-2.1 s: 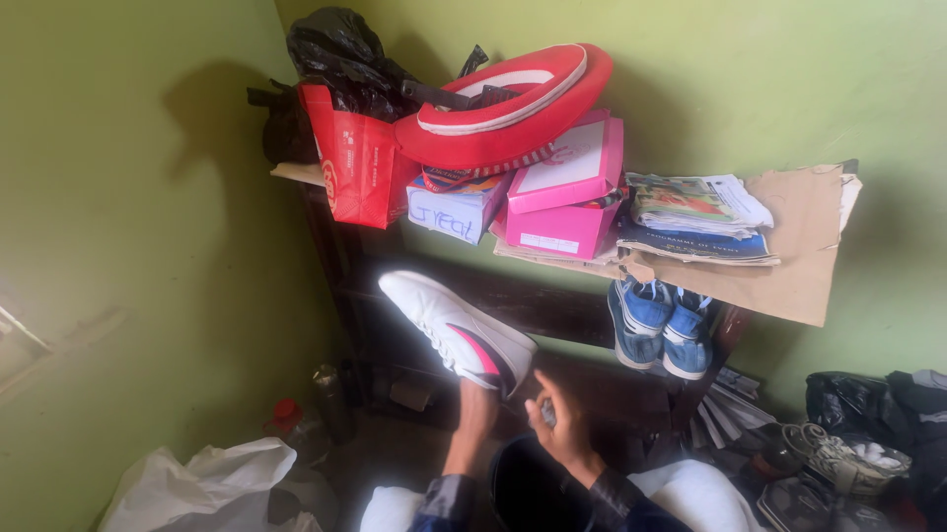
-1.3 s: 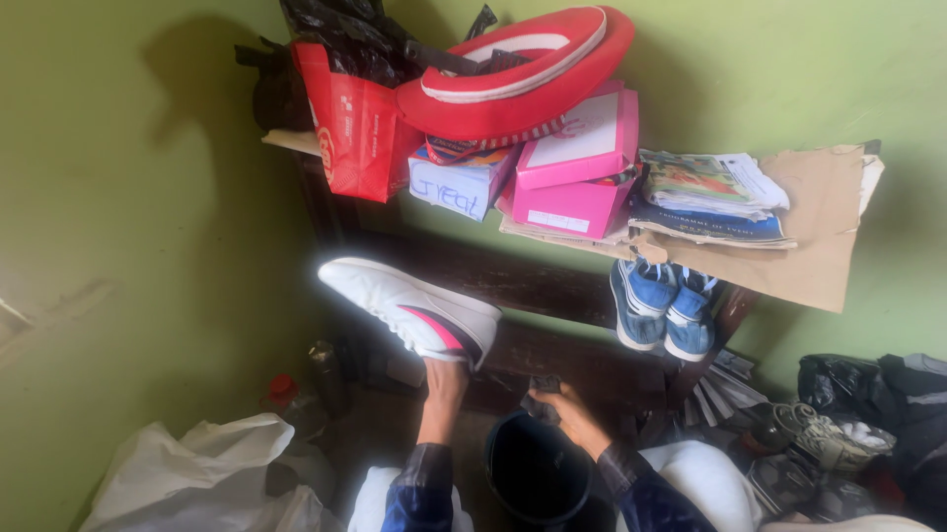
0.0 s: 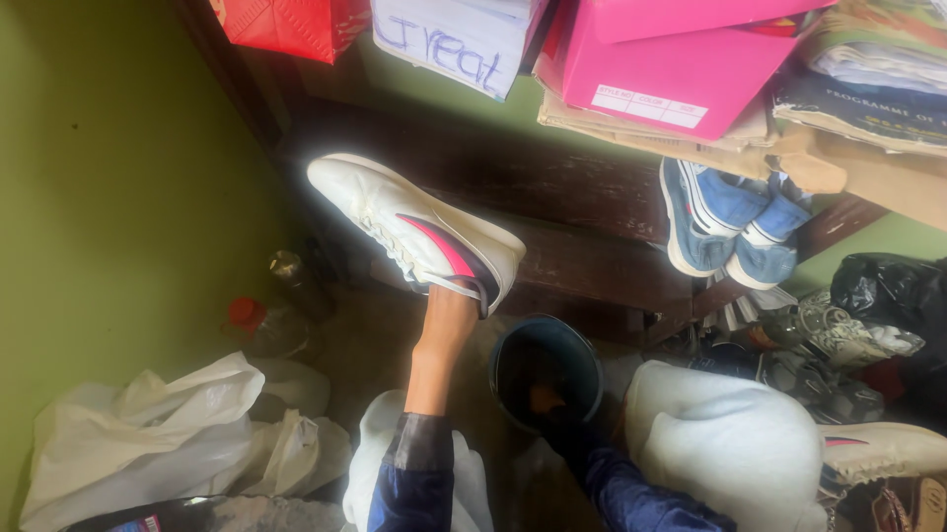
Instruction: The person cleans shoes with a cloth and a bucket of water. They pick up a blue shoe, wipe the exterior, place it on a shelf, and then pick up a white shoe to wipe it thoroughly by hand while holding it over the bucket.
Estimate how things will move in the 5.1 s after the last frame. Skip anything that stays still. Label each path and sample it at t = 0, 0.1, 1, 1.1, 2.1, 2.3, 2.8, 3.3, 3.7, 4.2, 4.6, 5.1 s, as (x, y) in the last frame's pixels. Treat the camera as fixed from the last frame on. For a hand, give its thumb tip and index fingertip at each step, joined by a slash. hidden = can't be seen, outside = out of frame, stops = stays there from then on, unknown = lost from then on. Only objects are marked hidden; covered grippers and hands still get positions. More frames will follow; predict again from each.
white sneaker with pink and black stripe: (422, 232) (421, 228) (435, 225) (434, 230) (470, 266) (447, 264) (447, 262) (434, 268) (455, 269) (448, 275) (454, 275) (477, 284)
small gray cloth: (545, 378) (544, 374) (563, 396) (566, 400) (573, 419) (560, 408) (559, 396) (579, 392) (584, 366) (579, 358) (579, 365) (577, 373)
left hand: (462, 288)/(467, 285) (464, 285)/(468, 285) (478, 283)/(479, 263) (479, 288)/(479, 267) (503, 323)/(481, 278) (495, 328)/(494, 295) (479, 319)/(475, 291) (479, 322)/(482, 312) (479, 316)/(483, 308) (466, 316)/(471, 323) (465, 312)/(470, 317) (455, 298)/(463, 285)
right hand: (511, 381)/(509, 379) (511, 382)/(509, 380) (563, 363)/(545, 365) (569, 366)/(546, 370) (558, 402)/(560, 381) (550, 399)/(542, 383) (543, 377)/(549, 400) (561, 399)/(557, 384) (571, 373)/(559, 355) (563, 347)/(582, 376) (568, 350)/(579, 383) (570, 358)/(580, 381)

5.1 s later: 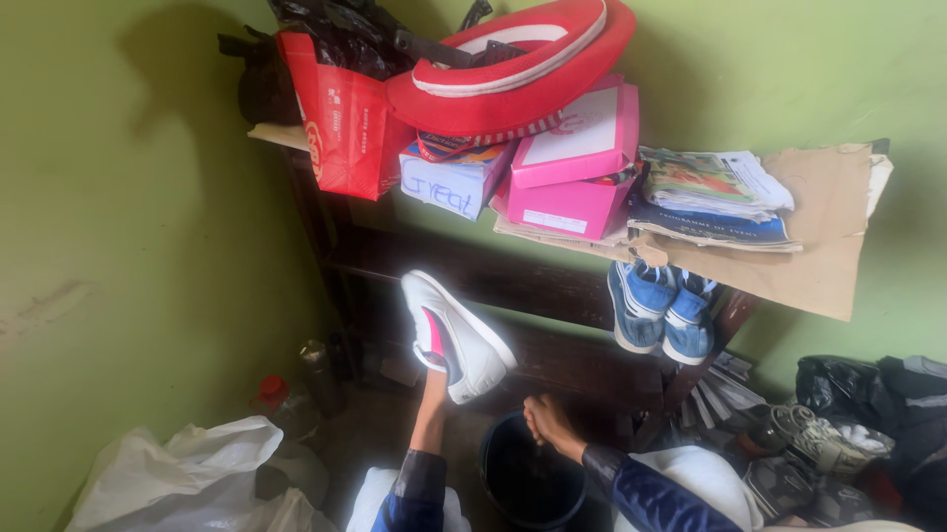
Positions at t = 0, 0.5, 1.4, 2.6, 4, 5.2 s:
white sneaker with pink and black stripe: (457, 337) (461, 355) (473, 350) (477, 346) (508, 338) (513, 344)
small gray cloth: (533, 414) (531, 420) (504, 414) (544, 397) (525, 370) (520, 399)
left hand: (440, 346)/(448, 338) (451, 333)/(467, 326) (453, 346)/(467, 338) (451, 340)/(477, 329) (517, 392)/(525, 376) (520, 404)/(525, 393)
right hand: (528, 402)/(534, 419) (526, 403)/(524, 401) (484, 422)/(480, 377) (541, 381)/(533, 371) (524, 373)/(520, 359) (523, 403)/(515, 391)

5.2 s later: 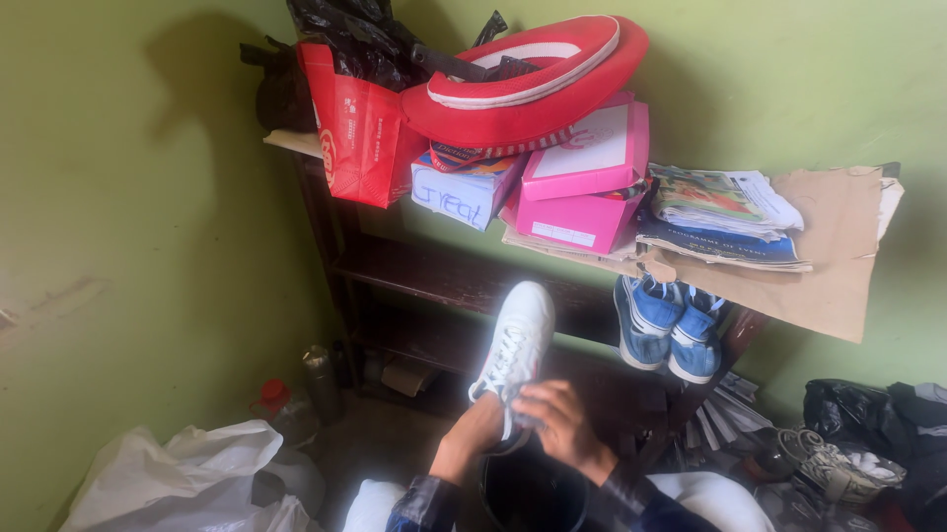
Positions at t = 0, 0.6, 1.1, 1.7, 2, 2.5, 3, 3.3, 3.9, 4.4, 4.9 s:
white sneaker with pink and black stripe: (516, 355) (548, 389) (523, 381) (554, 400) (544, 395) (543, 397) (539, 398) (551, 394) (555, 394) (539, 370) (538, 376)
small gray cloth: (522, 409) (597, 335) (562, 391) (608, 333) (574, 355) (573, 356) (565, 370) (600, 341) (600, 342) (589, 371) (590, 361)
left hand: (522, 416)/(528, 404) (534, 432)/(547, 409) (534, 411)/(536, 373) (535, 445)/(539, 439) (531, 441)/(530, 441) (528, 441)/(530, 436) (530, 441)/(532, 435) (531, 440)/(534, 433) (533, 439)/(537, 429) (529, 424)/(532, 417) (530, 429)/(530, 425)
right hand: (526, 414)/(517, 401) (588, 337)/(595, 318) (550, 392)/(556, 374) (602, 334)/(604, 319) (581, 360)/(567, 345) (582, 363)/(565, 352) (584, 375)/(558, 365) (610, 350)/(595, 330) (605, 352)/(593, 332) (590, 373)/(586, 355) (592, 368)/(586, 346)

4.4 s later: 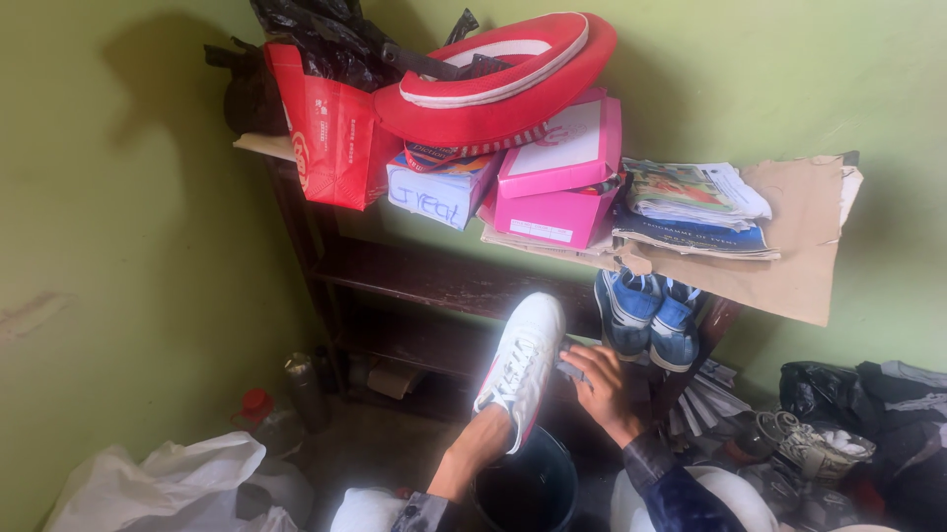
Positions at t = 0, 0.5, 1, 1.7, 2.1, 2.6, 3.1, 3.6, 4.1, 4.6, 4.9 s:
white sneaker with pink and black stripe: (522, 368) (522, 373) (525, 376) (530, 382) (548, 402) (523, 383) (507, 369) (493, 359) (499, 361) (517, 379) (511, 372)
small gray cloth: (570, 366) (570, 357) (568, 355) (570, 349) (588, 337) (535, 361) (540, 386) (508, 403) (508, 389) (529, 356) (523, 364)
left hand: (513, 421)/(516, 415) (515, 427)/(514, 423) (517, 423)/(525, 409) (528, 428)/(535, 405) (537, 439)/(549, 415) (528, 429)/(536, 402) (520, 403)/(520, 368) (510, 393)/(510, 366) (515, 404)/(521, 384) (526, 418)/(532, 401) (524, 407)/(530, 390)
right hand: (571, 368)/(566, 351) (573, 363)/(566, 342) (573, 368)/(562, 344) (574, 363)/(563, 345) (590, 340)/(578, 321) (548, 372)/(538, 351) (538, 386)/(535, 365) (516, 412)/(498, 393) (514, 404)/(499, 388) (539, 370)/(524, 354) (530, 376)/(520, 358)

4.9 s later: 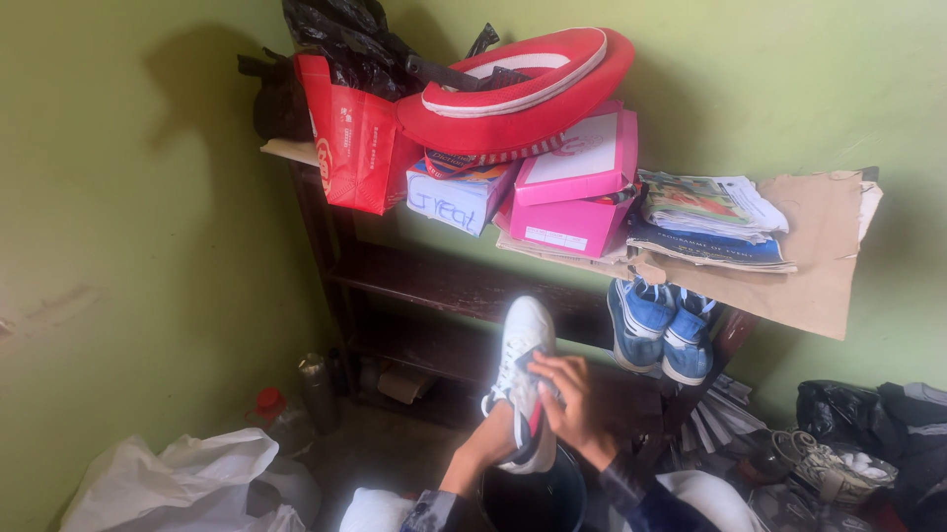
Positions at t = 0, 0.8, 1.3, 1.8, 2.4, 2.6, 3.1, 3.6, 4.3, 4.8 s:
white sneaker with pink and black stripe: (522, 380) (524, 386) (517, 373) (525, 391) (506, 380) (493, 373) (503, 381) (501, 377) (510, 391) (490, 373)
small gray cloth: (534, 371) (541, 358) (526, 394) (554, 371) (544, 401) (551, 422) (576, 350) (522, 376) (522, 354) (505, 404)
left hand: (535, 415)/(541, 399) (533, 424)/(538, 404) (529, 422)/(536, 404) (525, 412)/(532, 378) (505, 404)/(514, 376) (485, 394)/(489, 358) (494, 383)/(508, 376) (509, 390)/(512, 369) (514, 391)/(515, 369) (504, 385)/(509, 376)
right hand: (542, 384)/(531, 366) (549, 372)/(537, 352) (537, 419)/(519, 397) (553, 378)/(545, 354) (544, 402)/(536, 382) (549, 420)/(536, 409) (599, 351)/(585, 335) (522, 385)/(520, 363) (536, 362)/(518, 341) (537, 419)/(506, 403)

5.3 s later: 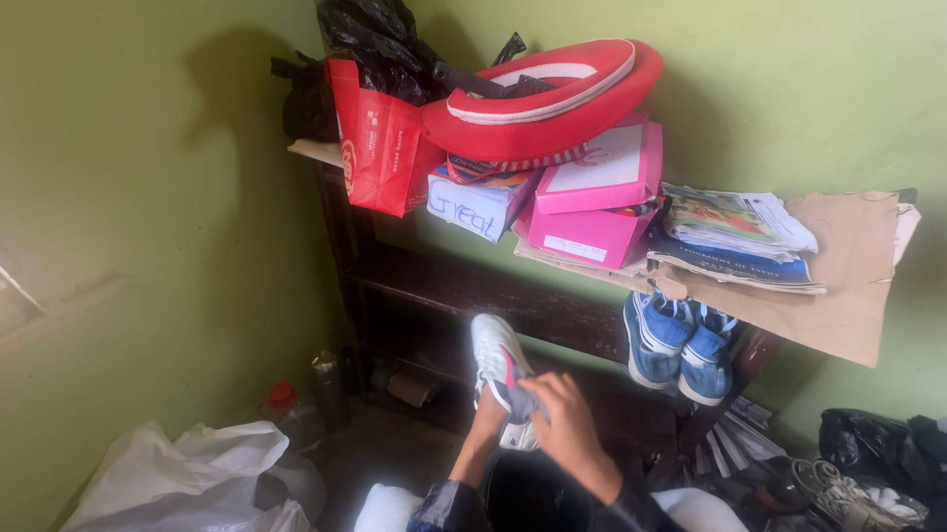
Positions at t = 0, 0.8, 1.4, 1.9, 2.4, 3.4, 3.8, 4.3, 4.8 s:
white sneaker with pink and black stripe: (502, 375) (489, 370) (515, 360) (482, 359) (488, 362) (481, 365) (484, 366) (492, 372) (489, 380)
small gray cloth: (522, 400) (509, 408) (547, 391) (548, 421) (544, 406) (525, 396) (505, 426) (509, 422) (529, 394)
left hand: (518, 394)/(522, 378) (500, 379)/(507, 376) (545, 401)/(548, 379) (477, 378)/(475, 358) (471, 373)/(490, 358) (477, 375)/(480, 362) (480, 373)/(486, 370) (473, 371)/(496, 364) (465, 363)/(492, 358)
right hand: (539, 410)/(523, 382) (524, 421)/(506, 399) (551, 400)/(538, 374) (564, 439)/(546, 410) (556, 429)/(552, 392) (549, 408)/(520, 388) (532, 437)/(496, 422) (529, 428)/(501, 412) (549, 403)/(521, 386)

